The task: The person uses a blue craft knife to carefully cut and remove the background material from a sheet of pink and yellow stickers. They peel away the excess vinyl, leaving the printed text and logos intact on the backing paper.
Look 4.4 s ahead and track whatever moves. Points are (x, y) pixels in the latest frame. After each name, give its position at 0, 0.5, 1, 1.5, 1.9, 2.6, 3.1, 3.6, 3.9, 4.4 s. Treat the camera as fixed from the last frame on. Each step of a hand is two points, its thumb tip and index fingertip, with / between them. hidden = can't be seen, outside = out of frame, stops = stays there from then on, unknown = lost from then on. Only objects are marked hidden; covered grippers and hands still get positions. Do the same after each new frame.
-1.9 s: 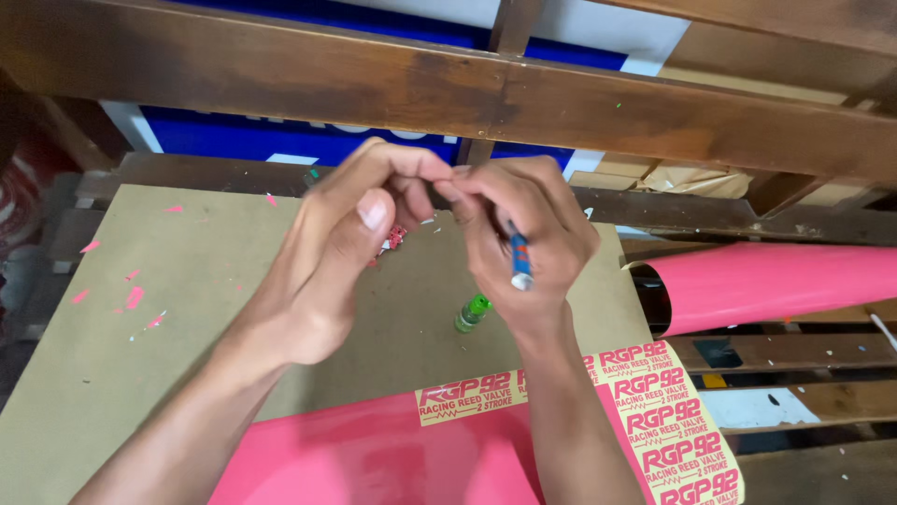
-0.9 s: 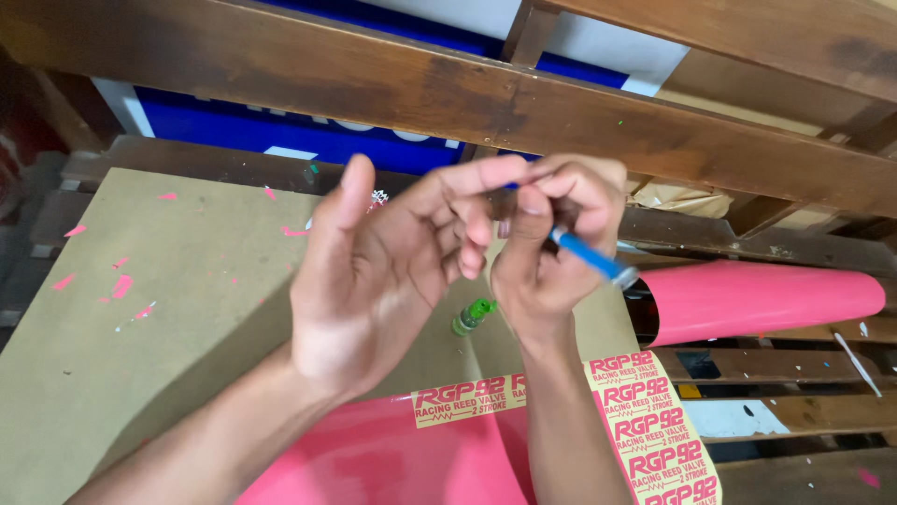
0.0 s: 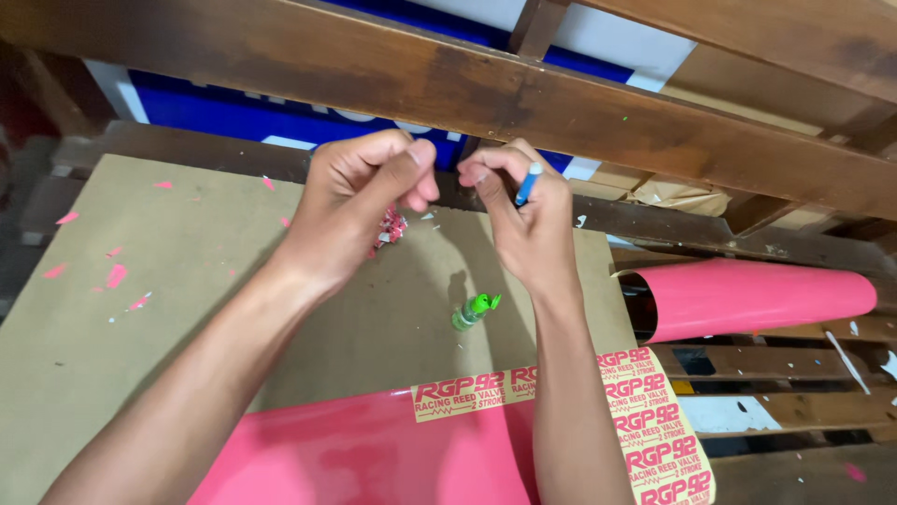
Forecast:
blue craft knife: (526, 189) (558, 182) (540, 178) (525, 174) (507, 180) (540, 180) (560, 170) (524, 160) (524, 157) (507, 179)
left hand: (429, 149)/(434, 198) (456, 185)/(458, 166) (453, 188)/(450, 174) (422, 195)/(438, 182) (424, 195)/(439, 188) (424, 192)/(446, 191) (417, 177)/(442, 178) (386, 207)/(378, 212) (402, 199)/(413, 197) (433, 192)/(414, 199)
right hand: (474, 164)/(462, 174) (470, 174)/(487, 172) (503, 152)/(463, 201) (444, 184)/(460, 186) (447, 179)/(430, 182) (518, 156)/(452, 185) (502, 172)/(472, 173) (478, 172)/(489, 183) (477, 160)/(496, 180) (470, 162)/(497, 197)

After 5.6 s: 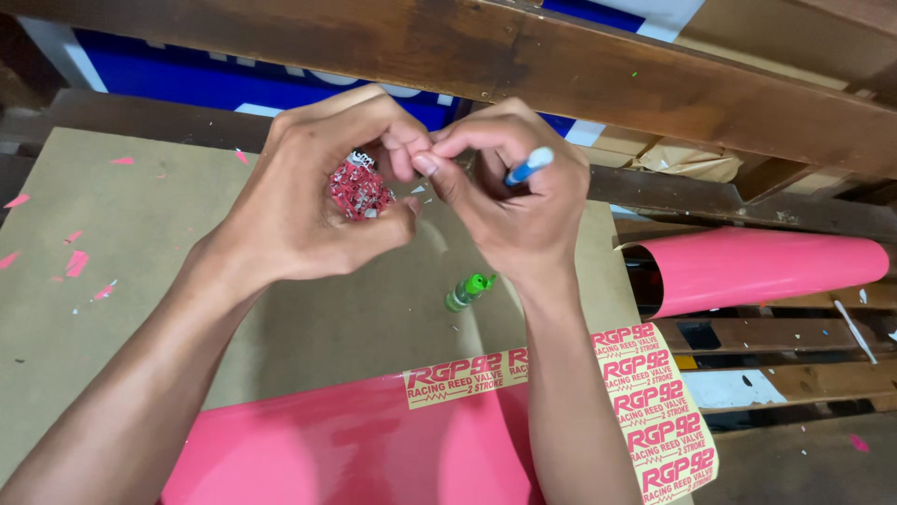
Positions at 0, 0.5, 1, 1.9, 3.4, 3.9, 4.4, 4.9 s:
blue craft knife: (523, 171) (523, 155) (538, 112) (552, 129) hidden (710, 331) (623, 327) (638, 328)
pink and yellow sticker sheet: (448, 432) (448, 432) (448, 432) (448, 432) (448, 432) (448, 432) (448, 432) (484, 460)
left hand: (397, 202)/(424, 164) (386, 149)/(406, 138) (444, 162)/(436, 128) (392, 133)/(390, 129) unknown
right hand: (420, 149)/(438, 151) (432, 145)/(448, 151) (487, 118)/(463, 143) (481, 132)/(467, 131) unknown

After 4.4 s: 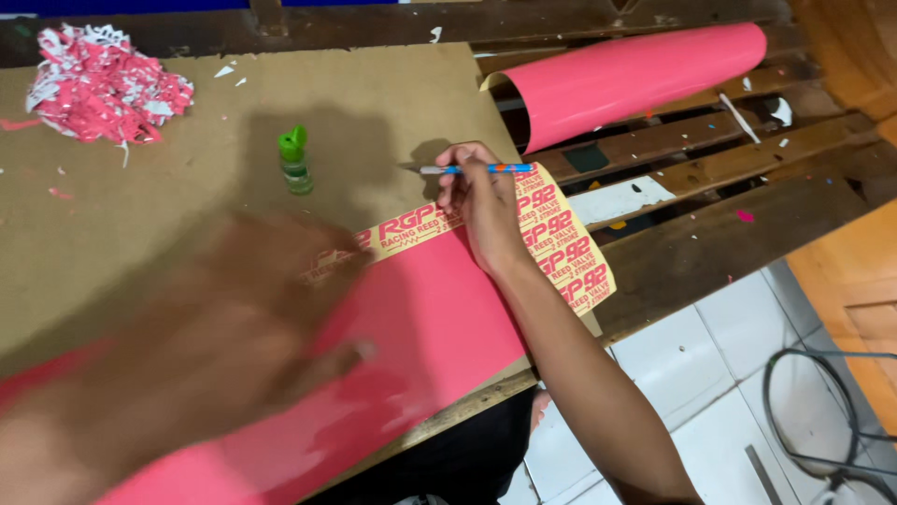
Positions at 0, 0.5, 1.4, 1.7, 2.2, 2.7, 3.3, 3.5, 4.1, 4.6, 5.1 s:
blue craft knife: (474, 170) (483, 164) (458, 142) (469, 137) (460, 141) (471, 139) (491, 134) (535, 235) (501, 305) stops
pink and yellow sticker sheet: (336, 351) (314, 325) (283, 347) (307, 343) (307, 343) (307, 343) (291, 347) (288, 344) (315, 341) (316, 348) (307, 353)
small bottle with green flip cap: (294, 163) (294, 163) (294, 163) (294, 163) (307, 152) (305, 131) (300, 143) stops
left hand: (344, 352)/(335, 252) (348, 349)/(352, 243) (327, 338)/(275, 198) (300, 201)/(253, 107) (316, 144)/(310, 116) (323, 129)/(314, 90) (342, 367)/(325, 274) (300, 397)/(291, 287) (425, 390)/(420, 269) (428, 382)/(415, 264) (450, 387)/(447, 285)
right hand: (460, 156)/(441, 166) (489, 145)/(464, 155) (438, 127)/(418, 133) (449, 123)/(427, 127) (439, 123)/(418, 128) (445, 119)/(419, 127) (464, 117)/(438, 123) (513, 226)/(492, 227) (461, 311)/(470, 313) stops

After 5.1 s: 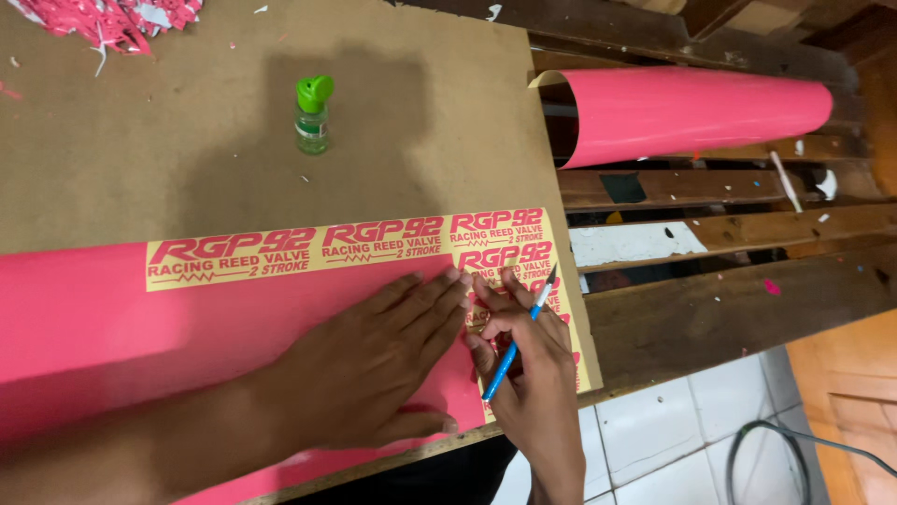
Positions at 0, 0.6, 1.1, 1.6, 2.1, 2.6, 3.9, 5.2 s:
blue craft knife: (520, 337) (519, 338) (515, 336) (519, 337) (517, 339) (507, 341) (510, 201) (515, 196)
left hand: (450, 425)/(462, 307) (427, 445)/(437, 312) (415, 487)/(412, 328) (363, 488)/(346, 330) (432, 440)/(457, 300) (314, 454)/(367, 346) (395, 342)/(385, 287) (411, 366)/(423, 261)
right hand: (469, 337)/(487, 353) (466, 337)/(488, 350) (460, 339)/(484, 352) (460, 340)/(485, 349) (460, 339)/(484, 348) (451, 346)/(477, 357) (475, 214)/(487, 202) (485, 213)/(496, 204)

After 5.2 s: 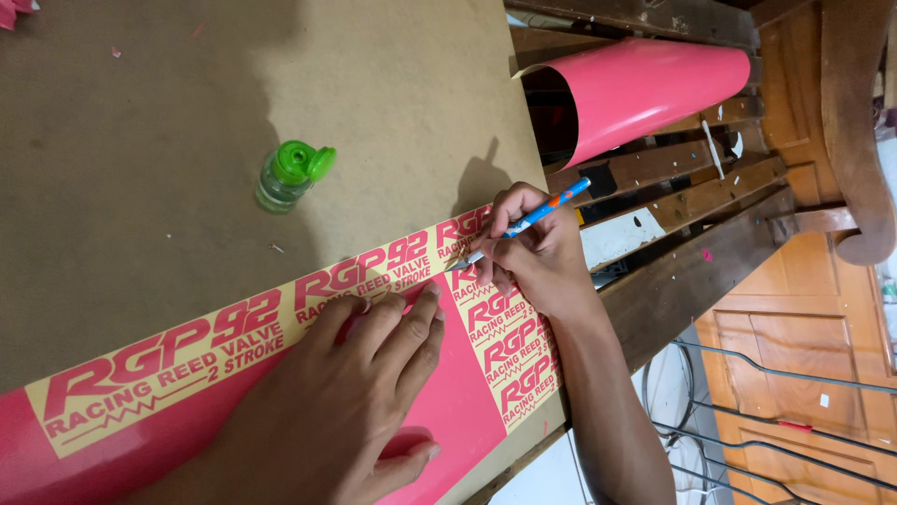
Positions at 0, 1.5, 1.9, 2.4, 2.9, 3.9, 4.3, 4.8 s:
blue craft knife: (521, 224) (537, 242) (539, 242) (545, 237) (544, 248) (542, 250) (524, 246) (526, 245)
left hand: (433, 446)/(433, 324) (433, 460)/(448, 323) (437, 456)/(448, 316) (448, 457)/(468, 322) (446, 459)/(451, 330) (435, 462)/(433, 333) (437, 436)/(427, 336) (428, 417)/(428, 342)
right hand: (486, 243)/(502, 235) (491, 264)/(516, 253) (493, 267)/(516, 255) (502, 263)/(518, 250) (498, 277)/(518, 262) (498, 279)/(519, 265) (476, 274)/(498, 263) (476, 264)/(496, 260)

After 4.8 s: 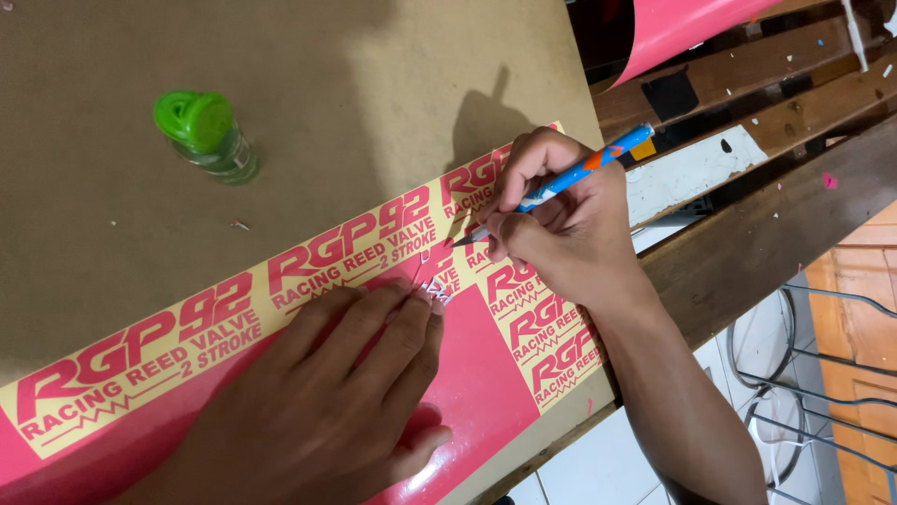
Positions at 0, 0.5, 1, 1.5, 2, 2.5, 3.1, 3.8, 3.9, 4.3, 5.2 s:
blue craft knife: (556, 185) (553, 186) (555, 208) (550, 193) (542, 213) (546, 195) (545, 195) (548, 203) (549, 199) (554, 198) (558, 205)
left hand: (434, 401)/(431, 314) (434, 404)/(431, 318) (442, 400)/(426, 319) (438, 395)/(423, 323) (442, 395)/(421, 321) (441, 395)/(422, 322) (442, 398)/(423, 321) (446, 398)/(420, 328) (446, 399)/(418, 328) (451, 396)/(418, 332) (453, 390)/(421, 335)
right hand: (495, 215)/(516, 209) (491, 216)/(514, 210) (483, 247)/(510, 231) (498, 225)/(509, 214) (475, 244)/(500, 235) (488, 223)/(507, 214) (488, 224)/(509, 214) (484, 234)/(510, 227) (488, 230)/(513, 222) (487, 228)/(513, 219) (488, 238)/(516, 228)

